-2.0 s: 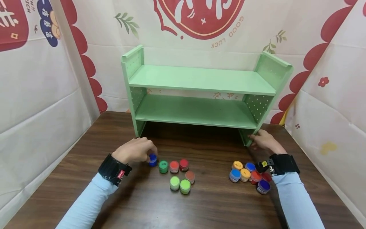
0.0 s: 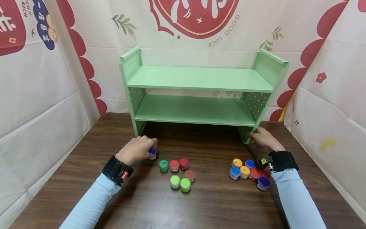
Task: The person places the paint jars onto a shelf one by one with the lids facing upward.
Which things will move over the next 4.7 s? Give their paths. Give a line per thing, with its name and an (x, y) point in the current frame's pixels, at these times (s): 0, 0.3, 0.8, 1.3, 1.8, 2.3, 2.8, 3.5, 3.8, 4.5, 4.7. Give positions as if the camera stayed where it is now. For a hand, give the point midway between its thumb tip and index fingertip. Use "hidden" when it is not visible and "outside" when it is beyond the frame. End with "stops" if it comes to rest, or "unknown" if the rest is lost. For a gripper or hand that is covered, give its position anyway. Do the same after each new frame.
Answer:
blue-lidded paint jar: (152, 154) (152, 153) (153, 150) (153, 139) (146, 107) (139, 80) (141, 74) stops
left hand: (160, 154) (160, 153) (161, 150) (161, 136) (153, 105) (146, 78) (147, 72) (148, 74) (148, 75) (157, 87) (167, 112)

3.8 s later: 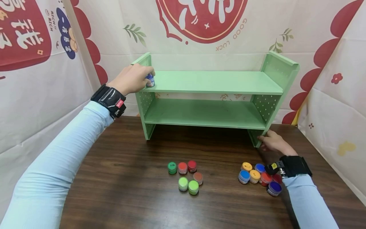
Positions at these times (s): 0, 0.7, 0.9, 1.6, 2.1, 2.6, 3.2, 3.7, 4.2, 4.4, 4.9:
dark green paint jar: (172, 168) (172, 168) (172, 168) (172, 168) (171, 166) (170, 163) (170, 161) (171, 161) (170, 161) (171, 159) (171, 157)
left hand: (157, 79) (165, 91) (175, 115) (181, 161) (179, 165) (178, 162) (178, 162) (178, 162) (178, 161) (178, 159) (178, 156)

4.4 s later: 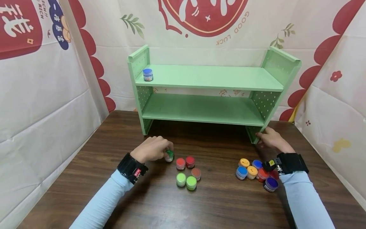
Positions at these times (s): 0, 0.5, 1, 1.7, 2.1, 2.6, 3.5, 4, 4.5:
dark green paint jar: (169, 156) (169, 154) (170, 149) (164, 104) (163, 86) (162, 74) stops
left hand: (176, 155) (177, 152) (177, 146) (171, 101) (169, 83) (169, 70) (168, 73) (168, 74) (175, 81)

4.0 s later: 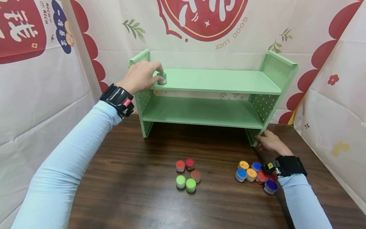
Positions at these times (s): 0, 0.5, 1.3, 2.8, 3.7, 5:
bright red paint jar: (180, 166) (180, 166) (180, 166) (180, 163) (179, 156) (180, 154)
left hand: (168, 77) (175, 84) (189, 145) (186, 163) (186, 156) (187, 152)

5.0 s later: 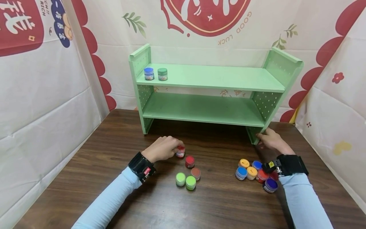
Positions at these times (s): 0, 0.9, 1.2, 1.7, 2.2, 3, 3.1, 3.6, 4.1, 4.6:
bright red paint jar: (180, 151) (180, 132) (180, 118) (181, 92) (178, 78) (178, 75) stops
left hand: (187, 149) (186, 129) (187, 115) (187, 89) (186, 76) (185, 72) (185, 72) (188, 77) (197, 118) (199, 140)

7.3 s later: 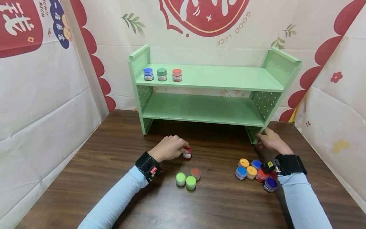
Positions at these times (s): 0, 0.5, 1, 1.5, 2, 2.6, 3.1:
dark red paint jar: (187, 153) (189, 145) (192, 127) (191, 101) (193, 82) (193, 78) (194, 76)
left hand: (194, 149) (195, 142) (197, 124) (197, 98) (198, 79) (200, 75) (200, 74)

